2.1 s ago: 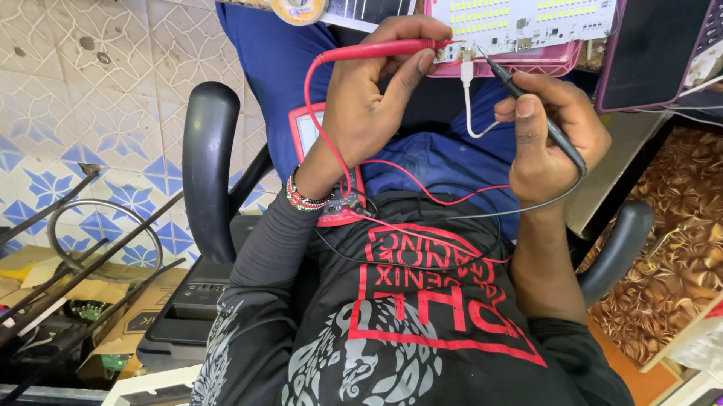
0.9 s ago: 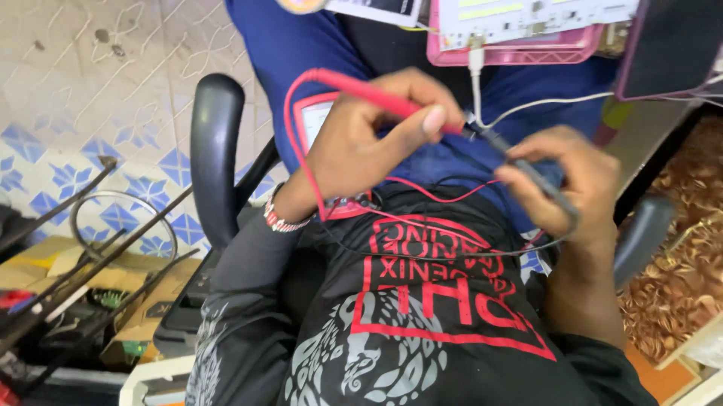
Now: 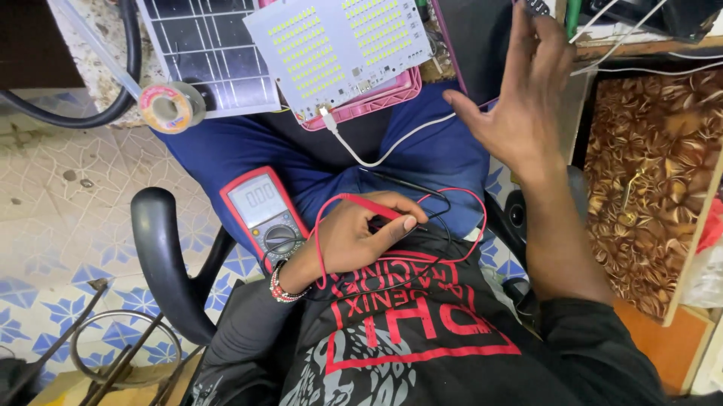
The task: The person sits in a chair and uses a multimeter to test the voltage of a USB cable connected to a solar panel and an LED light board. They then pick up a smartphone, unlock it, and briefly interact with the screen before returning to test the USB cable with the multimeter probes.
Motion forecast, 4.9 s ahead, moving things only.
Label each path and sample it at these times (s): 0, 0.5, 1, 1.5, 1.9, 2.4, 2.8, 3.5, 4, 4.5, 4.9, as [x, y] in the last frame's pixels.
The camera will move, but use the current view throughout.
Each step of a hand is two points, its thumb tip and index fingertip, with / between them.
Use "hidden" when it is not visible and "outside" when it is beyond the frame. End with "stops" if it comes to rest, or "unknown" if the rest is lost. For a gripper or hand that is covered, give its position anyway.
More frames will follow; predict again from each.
red multimeter probe: [378, 209] [363, 218] [375, 240] [373, 237] [374, 238] [369, 236] stops
smartphone in pink case: [477, 34] [513, 78] [472, 124] [482, 145] [439, 145] [442, 154] [440, 152] [438, 144] [441, 146] [443, 149] [444, 151]
left hand: [412, 221]/[423, 222] [402, 233]/[414, 231] [411, 253]/[423, 249] [399, 235]/[423, 231] [416, 235]/[417, 228] [407, 230]/[411, 224] stops
right hand: [445, 88]/[526, 4] [488, 140]/[503, 66] [520, 125]/[446, 107] [529, 150]/[452, 128] [503, 151]/[452, 132] [450, 190]/[457, 143] [426, 201]/[460, 135] [472, 173]/[462, 124] [467, 184]/[461, 128] [465, 186]/[463, 131] [462, 192]/[461, 133]

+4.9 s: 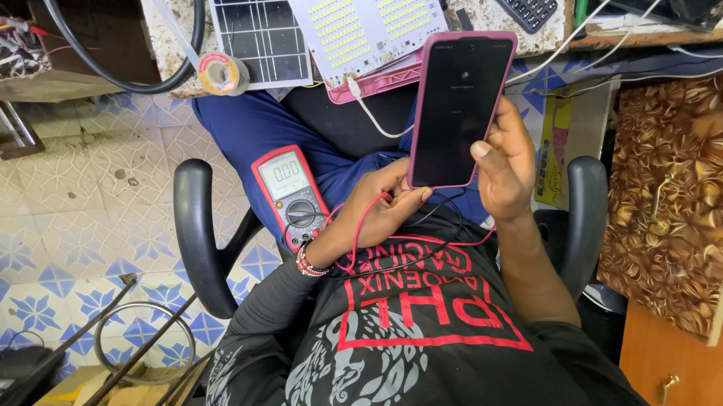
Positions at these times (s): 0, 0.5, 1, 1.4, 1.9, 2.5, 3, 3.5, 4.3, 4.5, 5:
smartphone in pink case: [461, 111] [459, 110] [472, 122] [474, 122] [461, 106] [465, 111] [467, 112] [468, 114] [475, 122] [475, 122] [465, 104]
left hand: [423, 192]/[426, 186] [426, 197]/[426, 197] [428, 201]/[420, 204] [428, 203]/[421, 206] [424, 194]/[420, 195] [425, 197]/[422, 197] [425, 198]/[423, 199] [427, 202]/[424, 203] [432, 207]/[410, 210] [432, 206]/[407, 211] [422, 195]/[424, 193]
right hand: [477, 144]/[476, 89] [510, 126]/[464, 86] [516, 120]/[432, 119] [517, 124]/[434, 119] [493, 134]/[469, 91] [472, 147]/[472, 104] [474, 146]/[473, 106] [512, 130]/[455, 102] [519, 122]/[429, 121] [524, 122]/[429, 122] [491, 149]/[459, 99]

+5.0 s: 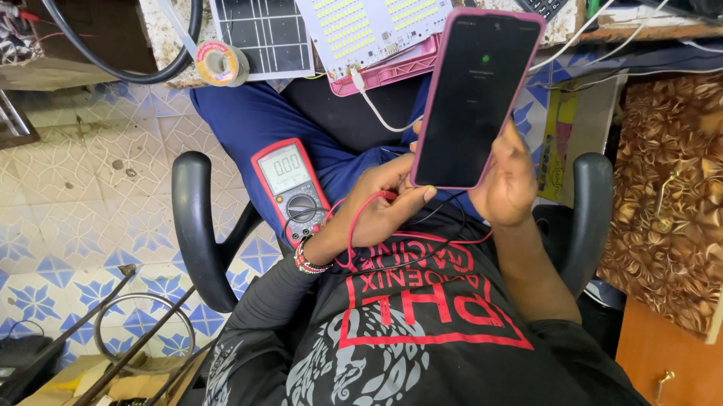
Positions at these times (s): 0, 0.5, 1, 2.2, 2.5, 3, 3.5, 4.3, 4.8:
red multimeter probe: [389, 195] [386, 195] [387, 194] [396, 204] [398, 205] [397, 204] [399, 205] [398, 203] [392, 196]
smartphone in pink case: [474, 98] [463, 96] [467, 94] [483, 119] [491, 120] [487, 119] [489, 121] [488, 117] [480, 105]
left hand: [427, 191]/[430, 190] [426, 191]/[427, 188] [426, 190]/[423, 191] [439, 204]/[412, 209] [440, 206]/[416, 209] [439, 203]/[415, 209] [439, 205]/[417, 209] [440, 202]/[419, 206] [430, 190]/[434, 186]
right hand: [500, 146]/[468, 93] [463, 154]/[472, 101] [444, 171]/[474, 97] [532, 117]/[435, 114] [537, 121]/[441, 115] [535, 121]/[437, 114] [534, 126]/[440, 115] [533, 122]/[440, 112] [511, 135]/[496, 98]

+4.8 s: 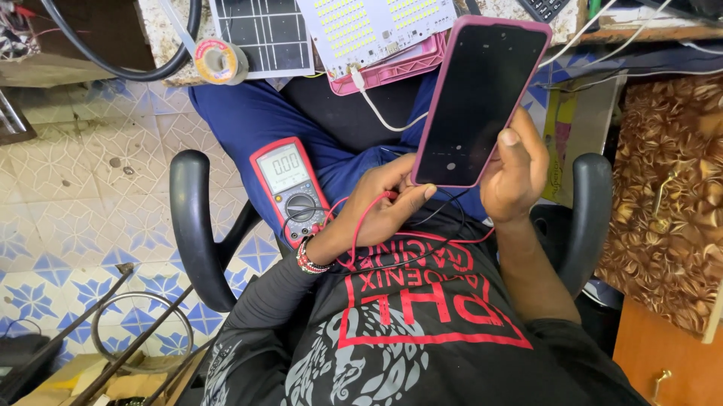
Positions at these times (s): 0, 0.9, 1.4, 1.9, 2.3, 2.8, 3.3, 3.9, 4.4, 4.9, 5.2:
right hand: [510, 133]/[495, 96] [507, 136]/[496, 88] [465, 142]/[487, 96] [496, 140]/[487, 93] [497, 141]/[487, 95] [488, 137]/[482, 105] [494, 139]/[485, 97] [490, 140]/[479, 94] [477, 141]/[498, 87] [502, 134]/[500, 77] [501, 134]/[499, 80]

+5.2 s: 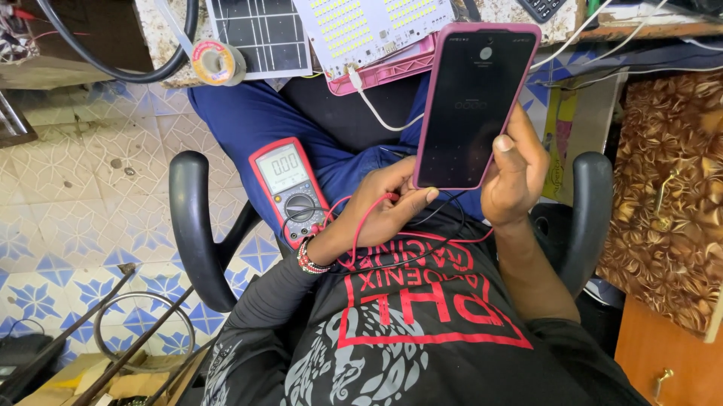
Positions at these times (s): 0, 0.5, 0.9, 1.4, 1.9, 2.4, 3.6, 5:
smartphone in pink case: [476, 107] [472, 104] [464, 97] [466, 98] [479, 109] stops
right hand: [502, 133]/[501, 78] [485, 143]/[493, 87] [444, 179]/[488, 76] [469, 155]/[478, 92] [493, 121]/[480, 88] [486, 130]/[485, 78] [481, 143]/[484, 83] [478, 148]/[491, 80]

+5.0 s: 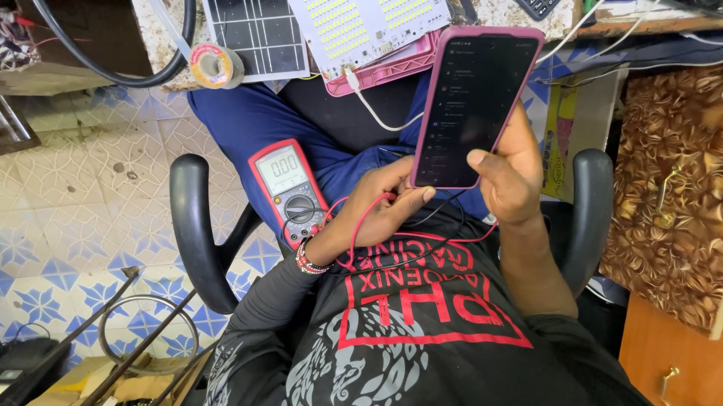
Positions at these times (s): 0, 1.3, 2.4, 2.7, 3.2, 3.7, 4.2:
red multimeter probe: [390, 197] [395, 202] [401, 206] [390, 197] [383, 195] [386, 194] [380, 188]
black multimeter probe: [396, 152] [396, 152] [396, 152] [396, 152] [396, 152] [396, 152] [430, 147]
smartphone in pink case: [476, 107] [485, 119] [488, 126] [473, 99] [460, 90] [459, 90] [509, 58]
left hand: [430, 190]/[429, 189] [433, 194]/[436, 188] [437, 199]/[443, 188] [429, 188]/[434, 183] [422, 183]/[421, 187] [427, 183]/[425, 185] [417, 167]/[436, 151]
right hand: [476, 146]/[487, 78] [504, 122]/[489, 84] [537, 110]/[502, 90] [484, 145]/[481, 74] [452, 172]/[465, 88] [460, 164]/[465, 89] [577, 84]/[516, 53]

